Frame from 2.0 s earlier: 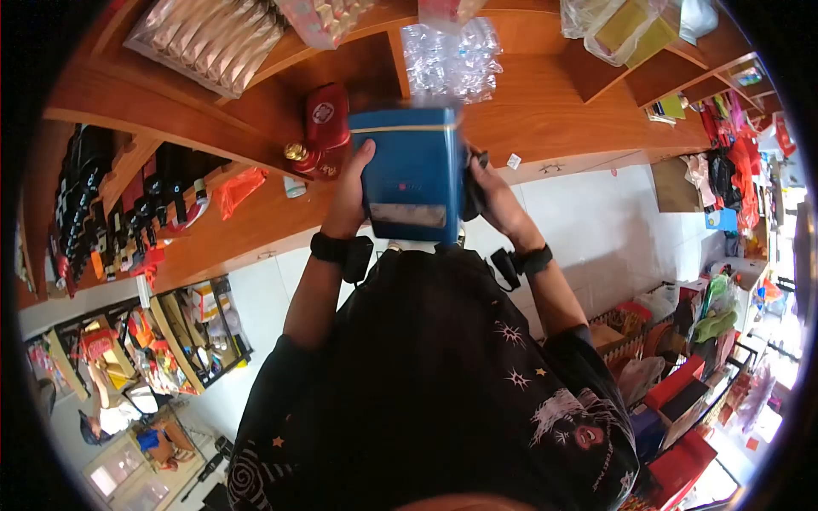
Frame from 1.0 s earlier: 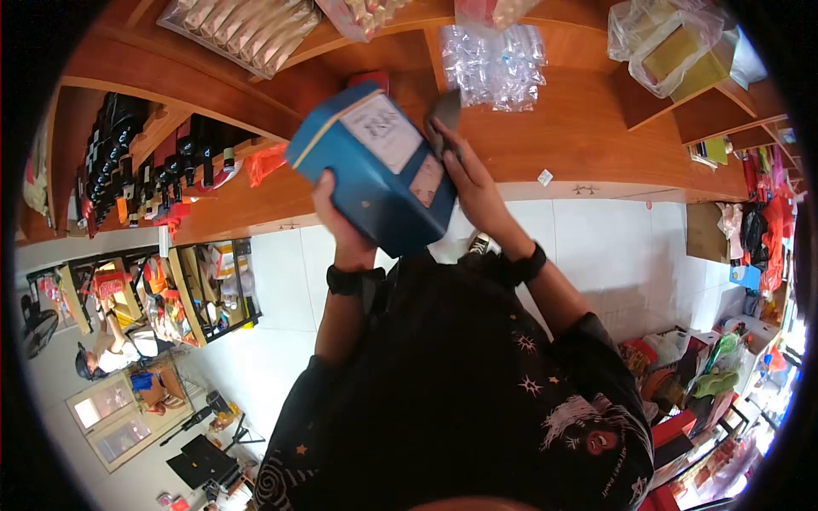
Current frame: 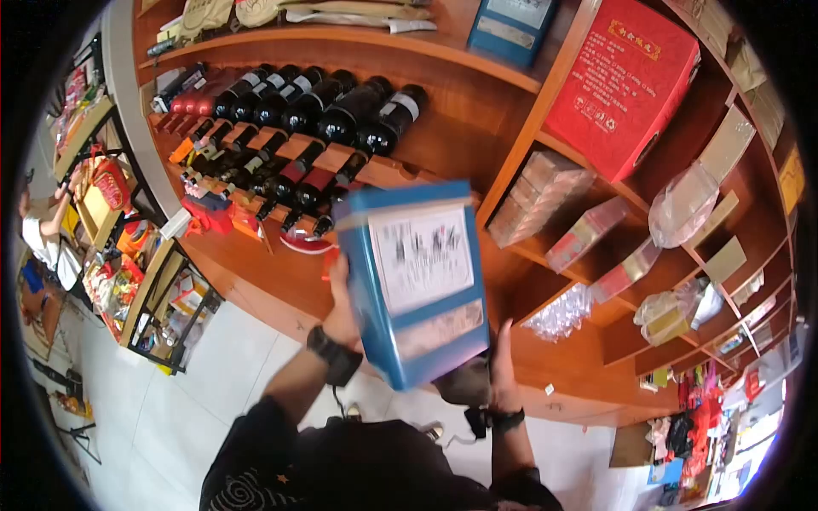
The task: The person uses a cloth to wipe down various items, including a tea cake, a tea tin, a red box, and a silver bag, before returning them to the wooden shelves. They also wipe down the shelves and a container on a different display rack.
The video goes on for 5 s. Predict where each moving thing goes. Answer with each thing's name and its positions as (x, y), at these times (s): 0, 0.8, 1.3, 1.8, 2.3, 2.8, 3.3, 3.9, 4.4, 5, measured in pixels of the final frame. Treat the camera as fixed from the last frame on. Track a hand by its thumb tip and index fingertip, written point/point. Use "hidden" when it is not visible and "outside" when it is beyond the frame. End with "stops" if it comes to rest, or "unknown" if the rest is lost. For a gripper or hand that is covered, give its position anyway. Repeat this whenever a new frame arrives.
blue tea tin with white label: (415, 281) (455, 261) outside outside outside (543, 9) (556, 11) (556, 14) (529, 16) (513, 27)
dark grey cloth: (465, 382) (456, 372) (486, 347) (471, 389) (466, 396) (467, 396) (483, 405) (378, 427) (261, 430) (348, 396)
left hand: (347, 264)/(386, 249) (428, 315)/(386, 216) (471, 37)/outside (487, 6)/outside (487, 27)/outside (519, 28)/outside (534, 43)/(535, 33) (480, 55)/(510, 28) (465, 61)/(496, 36) (495, 47)/(506, 34)
right hand: (502, 320)/(467, 314) (481, 325)/(488, 290) (498, 317)/(508, 280) (487, 353)/(481, 345) (480, 368)/(479, 369) (482, 369)/(477, 367) (501, 378)/(495, 374) (306, 359)/(305, 329) (222, 412)/(212, 401) (314, 377)/(311, 369)

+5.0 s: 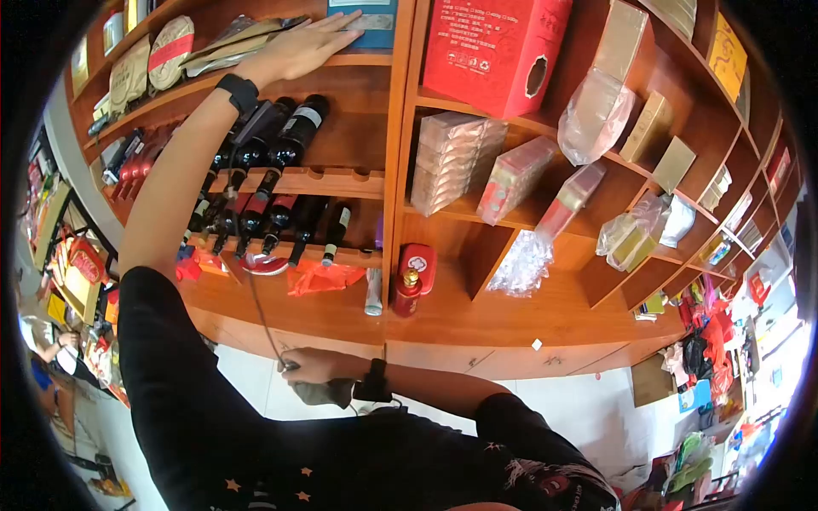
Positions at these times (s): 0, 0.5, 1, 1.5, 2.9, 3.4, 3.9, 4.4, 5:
dark grey cloth: (320, 390) (361, 378) (442, 377) (489, 395) (503, 159) (495, 159) (497, 159) (526, 385) (567, 440)
large red gift box with cutout window: (495, 45) (495, 45) (499, 31) (499, 35) (504, 33) (484, 33) (490, 33) (490, 80) (537, 89)
left hand: (346, 40)/(360, 25) (360, 37)/(374, 21) (537, 96)/(491, 35) (513, 85)/(476, 33) (480, 101)/(499, 61) (486, 99)/(476, 53) (483, 92)/(474, 53) (482, 122)/(477, 86) (565, 283)/(562, 268)
right hand: (283, 378)/(282, 372) (338, 353)/(337, 343) (448, 347)/(440, 346) (497, 367)/(489, 367) (524, 87)/(548, 93) (507, 86)/(527, 86) (518, 98)/(531, 100) (534, 350)/(534, 353) (582, 411)/(579, 415)

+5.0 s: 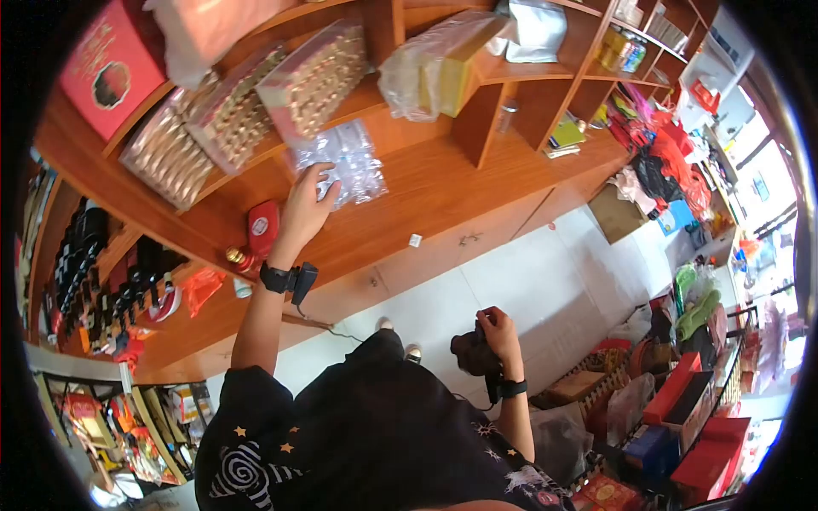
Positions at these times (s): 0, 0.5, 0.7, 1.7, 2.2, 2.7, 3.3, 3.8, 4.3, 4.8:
dark grey cloth: (474, 353) (510, 279) (523, 257) (602, 129) (541, 54) (529, 44) (535, 84) (572, 108) (628, 161) (641, 154)
silver foil bag: (534, 31) (534, 31) (534, 31) (534, 31) (531, 28) (525, 15) (535, 29) (549, 30) (558, 41) (558, 41)
left hand: (338, 185)/(329, 168) (465, 83)/(449, 47) (469, 74)/(459, 48) (535, 78)/(523, 67) (520, 46)/(506, 41) (518, 52)/(505, 41) (525, 52)/(516, 44) (553, 65)/(545, 57) (636, 104)/(623, 85) (610, 54)/(591, 37)
right hand: (480, 312)/(482, 315) (514, 243)/(513, 248) (528, 223)/(527, 229) (589, 105)/(584, 95) (525, 7)/(523, 7) (540, 7)/(547, 2) (541, 51)/(545, 44) (569, 79)/(565, 81) (630, 136)/(625, 136) (642, 133)/(636, 133)

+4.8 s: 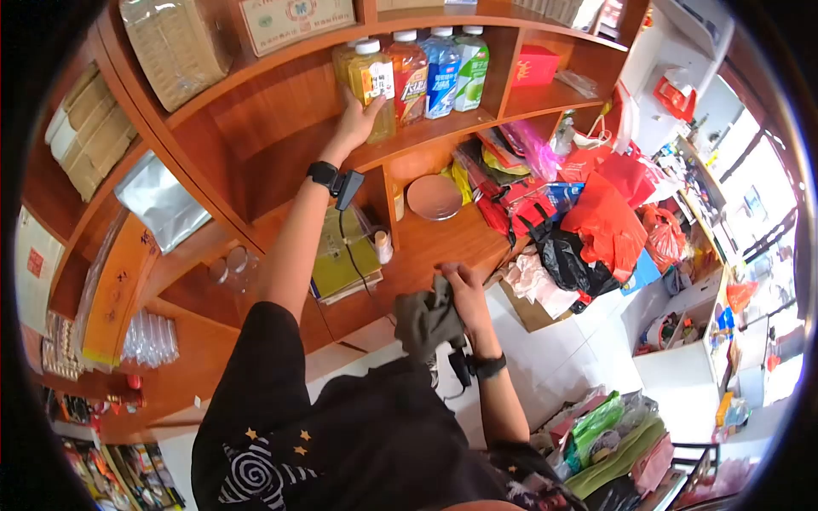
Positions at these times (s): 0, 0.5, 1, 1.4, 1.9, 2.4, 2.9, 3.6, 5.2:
dark grey cloth: (427, 321) (453, 282) (555, 266) (552, 262) (477, 301) (411, 331) (384, 325) (316, 419) (146, 352)
left hand: (383, 99)/(352, 80) (380, 104)/(372, 104) (526, 201)/(519, 190) (547, 250)/(532, 246) (476, 311)/(460, 302) (380, 348)/(376, 349) (364, 344)/(362, 345) (306, 417)/(306, 404) (163, 426)/(170, 425)
right hand: (443, 267)/(434, 267) (453, 238)/(443, 245) (563, 233)/(551, 235) (559, 255)/(549, 250) (489, 290)/(487, 279) (434, 289)/(439, 286) (400, 281)/(401, 279) (307, 395)/(306, 405) (146, 358)/(146, 349)

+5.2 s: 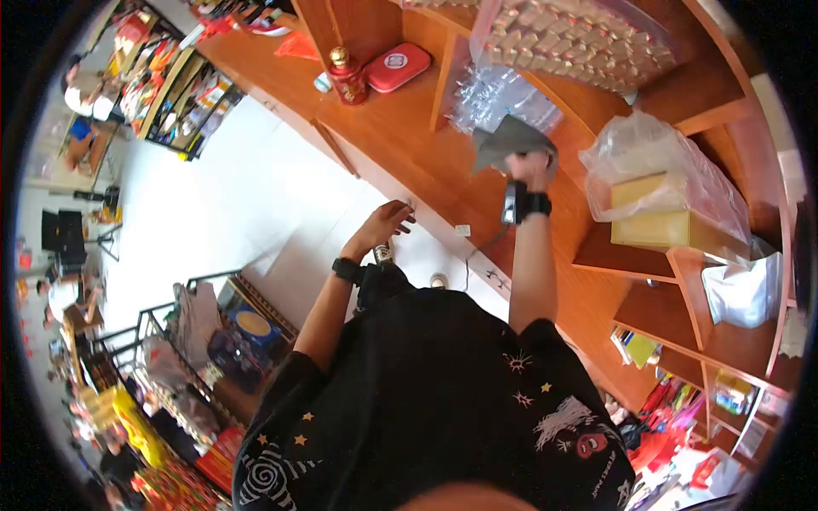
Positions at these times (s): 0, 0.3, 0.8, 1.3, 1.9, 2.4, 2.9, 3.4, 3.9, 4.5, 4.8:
dark grey cloth: (511, 142) (519, 126) (495, 165) (498, 171) (500, 169) (439, 184) (376, 196) (352, 204) (369, 229) (374, 228) (366, 217)
small white and teal cylindrical can: (325, 82) (325, 82) (325, 82) (325, 82) (325, 82) (325, 82) (327, 64) (283, 41) (324, 65) (298, 56) (283, 51)
left hand: (407, 210)/(411, 214) (350, 196)/(354, 201) (334, 183)/(336, 191) (330, 184)/(329, 193) (319, 197)/(319, 204) (316, 108)/(310, 102) (326, 81)/(320, 70) (293, 50)/(288, 34) (323, 87)/(324, 63) (288, 29)/(291, 27) (331, 4)/(335, 1)
right hand: (503, 145)/(510, 135) (521, 123)/(521, 118) (489, 158)/(500, 151) (494, 167)/(503, 161) (519, 160)/(514, 152) (467, 176)/(458, 165) (402, 187)/(393, 176) (372, 197)/(369, 187) (391, 229)/(383, 217) (398, 228)/(389, 215) (391, 206)/(382, 193)

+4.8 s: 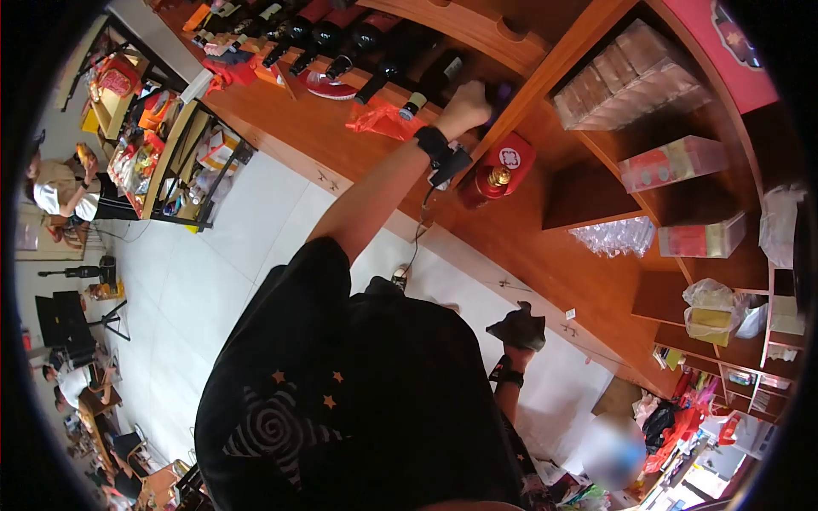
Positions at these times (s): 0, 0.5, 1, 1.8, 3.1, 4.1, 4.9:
dark grey cloth: (518, 328) (523, 338) (519, 338) (523, 351) (607, 319) outside outside
small purple box: (500, 100) (485, 91) (473, 126) (476, 132) hidden hidden hidden
left hand: (488, 104)/(483, 95) (473, 92)/(480, 82) (466, 130)/(472, 120) (468, 142)/(473, 122) (617, 324)/(617, 319) outside outside
right hand: (542, 319)/(526, 304) (547, 331)/(533, 316) (542, 332)/(527, 319) (533, 341)/(529, 331) (556, 478)/(559, 471) outside outside

